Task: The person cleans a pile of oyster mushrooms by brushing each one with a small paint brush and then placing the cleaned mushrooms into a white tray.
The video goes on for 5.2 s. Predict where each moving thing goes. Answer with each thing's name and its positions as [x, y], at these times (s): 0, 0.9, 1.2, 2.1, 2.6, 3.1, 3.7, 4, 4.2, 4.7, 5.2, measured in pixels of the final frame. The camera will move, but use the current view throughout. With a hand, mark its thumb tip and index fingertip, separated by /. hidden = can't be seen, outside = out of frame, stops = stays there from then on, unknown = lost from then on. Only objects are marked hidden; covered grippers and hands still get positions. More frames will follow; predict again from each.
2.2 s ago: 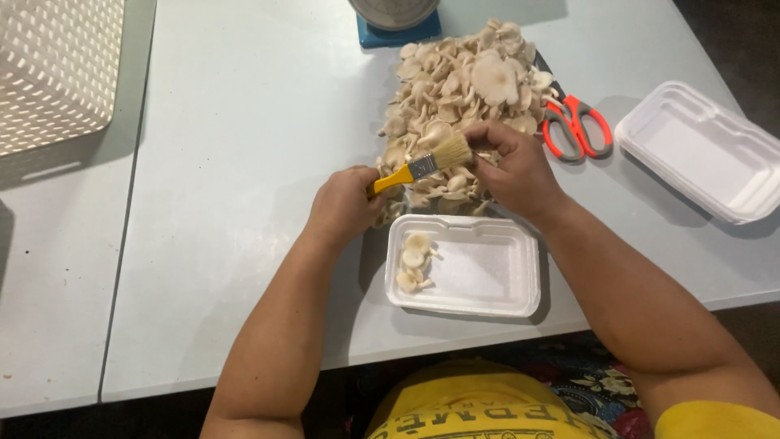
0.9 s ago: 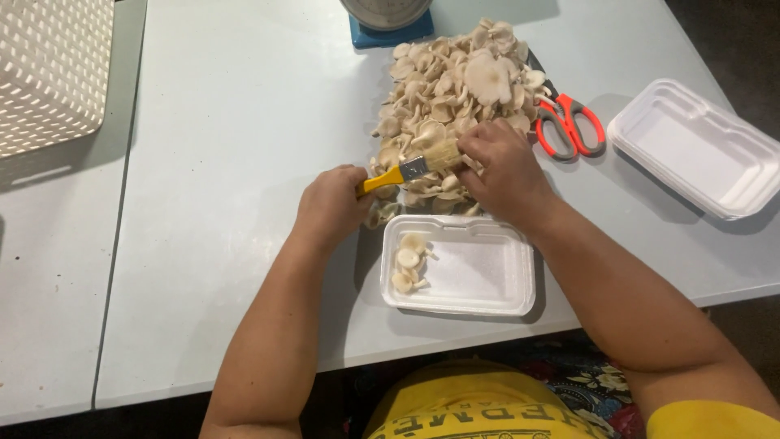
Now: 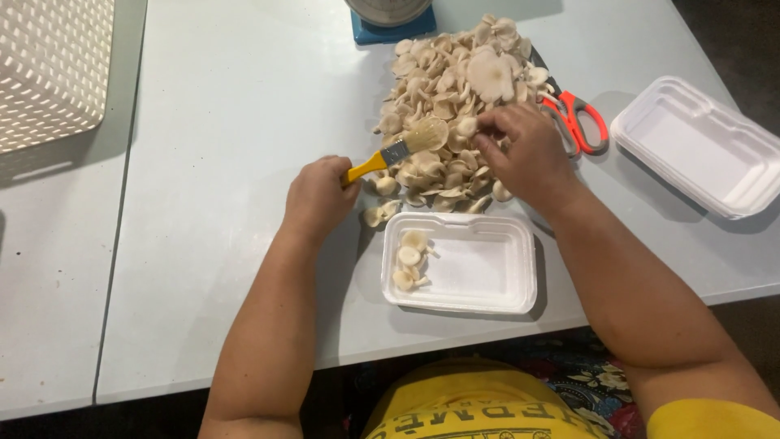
yellow-handled paint brush: [388, 157] [409, 174] [387, 159] [394, 163] [390, 161] [395, 161] [385, 157] [404, 172] [391, 163] [406, 173] [386, 157]
small oyster mushroom: [467, 126] [470, 159] [459, 139] [459, 139] [462, 131] [458, 135] [454, 143] [463, 156] [448, 151] [465, 155] [453, 141]
left hand: [352, 185]/[353, 184] [370, 194]/[372, 191] [351, 185]/[353, 186] [358, 187]/[358, 189] [355, 187]/[354, 190] [357, 189]/[357, 188] [349, 186]/[349, 187] [363, 193]/[365, 192] [354, 189]/[355, 191] [369, 193]/[369, 191] [352, 188]/[351, 186]
right hand: [475, 140]/[473, 129] [460, 168]/[454, 151] [464, 147]/[466, 138] [469, 146]/[465, 137] [470, 139]/[468, 128] [466, 146]/[468, 137] [463, 153]/[461, 143] [459, 161]/[456, 147] [457, 157]/[457, 146] [460, 161]/[455, 148] [462, 147]/[462, 140]

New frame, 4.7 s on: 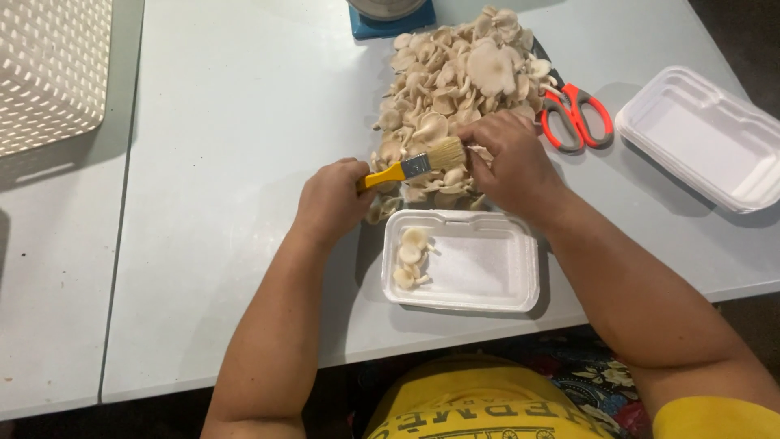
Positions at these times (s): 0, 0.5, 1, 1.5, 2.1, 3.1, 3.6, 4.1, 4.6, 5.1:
yellow-handled paint brush: [407, 168] [386, 153] [387, 155] [393, 157] [400, 163] [384, 151] stops
small oyster mushroom: [467, 150] [455, 136] [457, 131] [455, 133] [458, 138] [427, 180] [403, 272] [400, 267] [405, 271] [405, 271]
left hand: [370, 189]/[369, 188] [353, 185]/[352, 183] [351, 184]/[354, 183] [358, 184]/[360, 182] [363, 185]/[363, 185] [350, 179]/[344, 181] [345, 183]/[340, 188] [345, 183]/[341, 190] [351, 183]/[347, 183] [350, 183]/[349, 184]
right hand: [462, 156]/[456, 143] [463, 142]/[463, 134] [467, 137]/[465, 130] [466, 140]/[461, 134] [459, 148]/[456, 139] [440, 187]/[442, 176] [411, 282]/[414, 271] [415, 281]/[416, 266] [409, 206]/[410, 197] [399, 200]/[405, 192]

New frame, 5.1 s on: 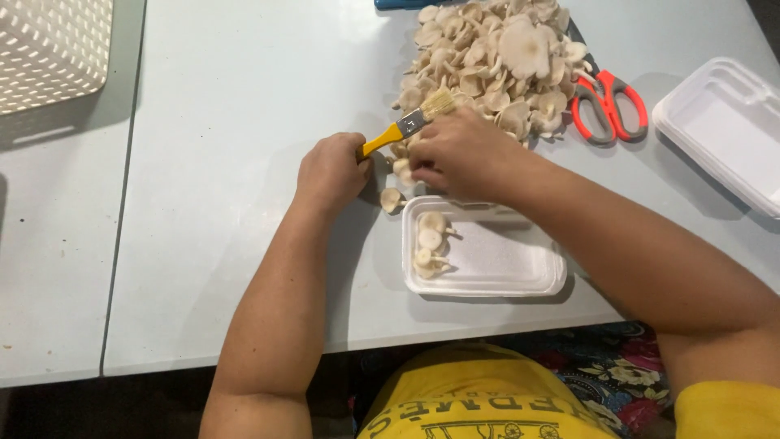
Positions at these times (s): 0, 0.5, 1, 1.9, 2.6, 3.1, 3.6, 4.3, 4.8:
yellow-handled paint brush: [405, 127] [400, 127] [405, 134] [430, 154] [429, 155] [420, 146] [408, 136] [408, 138] [413, 145]
small oyster mushroom: [408, 174] [486, 137] [498, 110] [497, 138] [496, 139] [485, 130] [494, 110] [487, 123] [488, 120]
left hand: [363, 162]/[362, 162] [360, 159]/[361, 162] [367, 163]/[369, 164] [388, 173]/[390, 161] [388, 172]/[388, 166] [381, 169]/[382, 164] [369, 164]/[370, 162] [370, 166]/[373, 163] [375, 170]/[380, 166]
right hand: [414, 182]/[421, 174] [494, 140]/[488, 125] [514, 112]/[507, 101] [484, 141]/[482, 127] [485, 143]/[481, 130] [483, 143]/[482, 133] [500, 120]/[504, 111] [495, 131]/[495, 119] [495, 129]/[497, 119]

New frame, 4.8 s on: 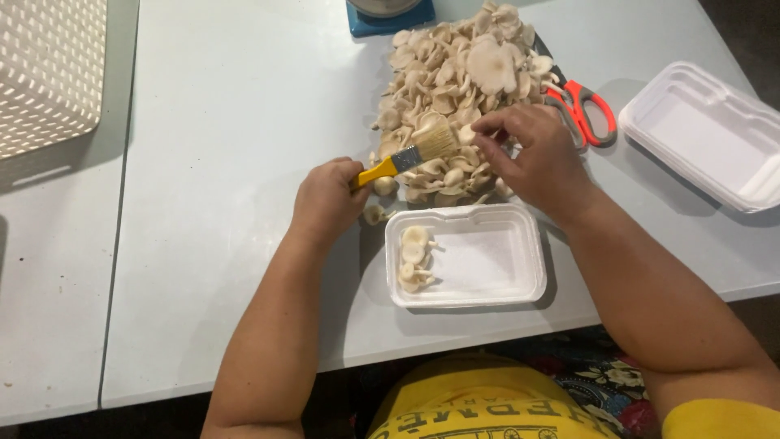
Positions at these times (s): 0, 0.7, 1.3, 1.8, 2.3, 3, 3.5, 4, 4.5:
yellow-handled paint brush: [399, 162] [401, 163] [410, 163] [411, 165] [410, 167] [411, 166] [408, 165] [400, 160] [383, 149]
small oyster mushroom: [467, 134] [458, 141] [470, 145] [471, 146] [467, 147] [472, 146] [469, 146] [464, 131] [476, 120]
left hand: [364, 188]/[368, 184] [365, 188]/[365, 186] [364, 185]/[367, 179] [365, 187]/[369, 179] [364, 183]/[367, 177] [366, 183]/[369, 177] [362, 182]/[365, 175] [355, 182]/[358, 175] [341, 177]/[345, 172]
right hand: [474, 143]/[475, 133] [466, 148]/[464, 137] [467, 152]/[464, 139] [468, 156]/[465, 141] [466, 154]/[467, 141] [467, 154]/[466, 142] [461, 156]/[464, 142] [466, 146]/[469, 135] [478, 136]/[482, 126]

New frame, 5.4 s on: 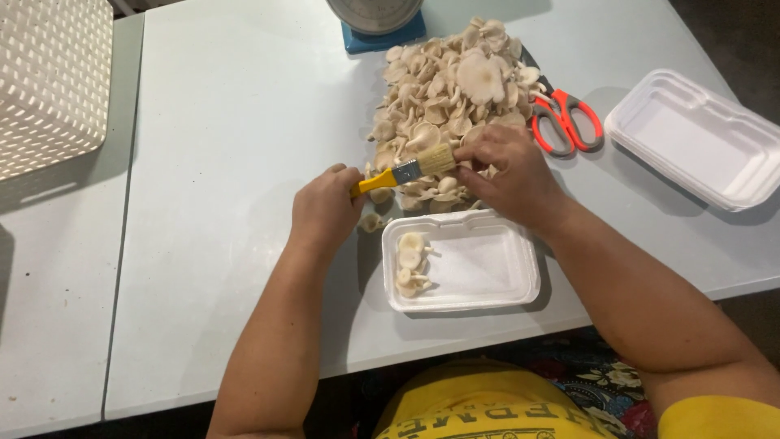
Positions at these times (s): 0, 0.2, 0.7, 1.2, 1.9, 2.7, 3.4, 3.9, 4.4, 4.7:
yellow-handled paint brush: [399, 174] [386, 167] [403, 174] [385, 169] [388, 169] [388, 167] [375, 150] [366, 153] [367, 156] [381, 156]
white foam tray: [461, 261] [461, 261] [461, 261] [461, 261] [461, 261] [461, 261] [461, 261] [467, 271] [460, 282] [461, 284]
small oyster mushroom: [458, 160] [449, 149] [455, 156] [410, 234] [426, 290] stops
small oyster mushroom: [370, 222] [370, 222] [370, 222] [370, 222] [370, 222] [370, 222] [370, 222] [365, 224] [390, 203] [471, 192]
left hand: [357, 193]/[361, 187] [345, 189]/[346, 187] [359, 193]/[362, 188] [346, 197]/[345, 194] [343, 195]/[343, 203] [344, 198]/[343, 206] [342, 194]/[338, 195] [334, 195]/[333, 195] [333, 195]/[334, 195] [345, 195]/[346, 200]
right hand: [450, 170]/[452, 158] [458, 160]/[458, 150] [456, 163]/[457, 153] [422, 241]/[421, 235] [432, 295]/[429, 294] [453, 284]/[442, 278] [368, 235]/[370, 216] [379, 231]/[373, 222] [395, 219]/[383, 208] [484, 203]/[465, 192]

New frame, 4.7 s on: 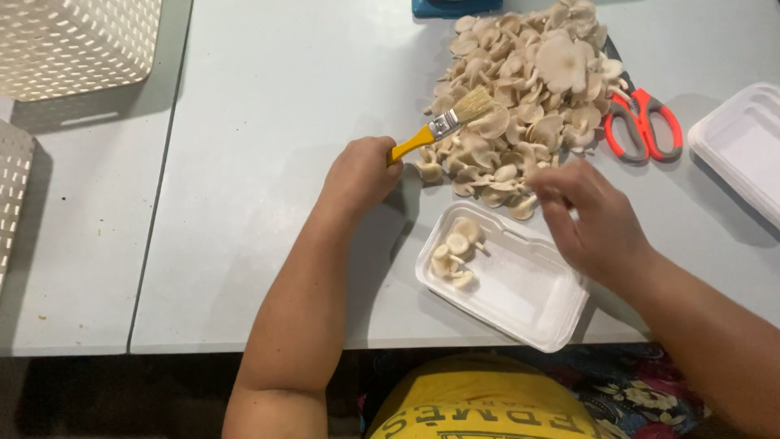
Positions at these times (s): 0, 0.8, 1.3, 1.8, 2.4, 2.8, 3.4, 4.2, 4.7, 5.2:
yellow-handled paint brush: [436, 129] [436, 131] [436, 134] [434, 128] [442, 143] [452, 151] [448, 149] [440, 145] [451, 159] [423, 139]
white foam tray: [503, 274] [502, 274] [521, 258] [514, 259] stops
small oyster mushroom: [533, 180] [526, 206] [529, 181] [554, 99] [520, 116] [516, 135] [517, 133] [511, 122] [515, 147] [511, 132]
left hand: [392, 164]/[391, 170] [390, 166]/[388, 177] [391, 167]/[388, 177] [394, 160]/[385, 169] [402, 165]/[402, 164] [406, 171]/[406, 167] [393, 165]/[396, 163] [392, 163]/[393, 160] [403, 168]/[405, 165] [383, 166]/[384, 161]
right hand: [545, 195]/[528, 179] [526, 259]/[528, 225] [528, 233]/[527, 202] [546, 119]/[561, 109] [531, 123]/[534, 109] [515, 136]/[514, 127] [520, 136]/[520, 126] [519, 134]/[521, 118] [512, 142]/[506, 125] [517, 138]/[519, 126]

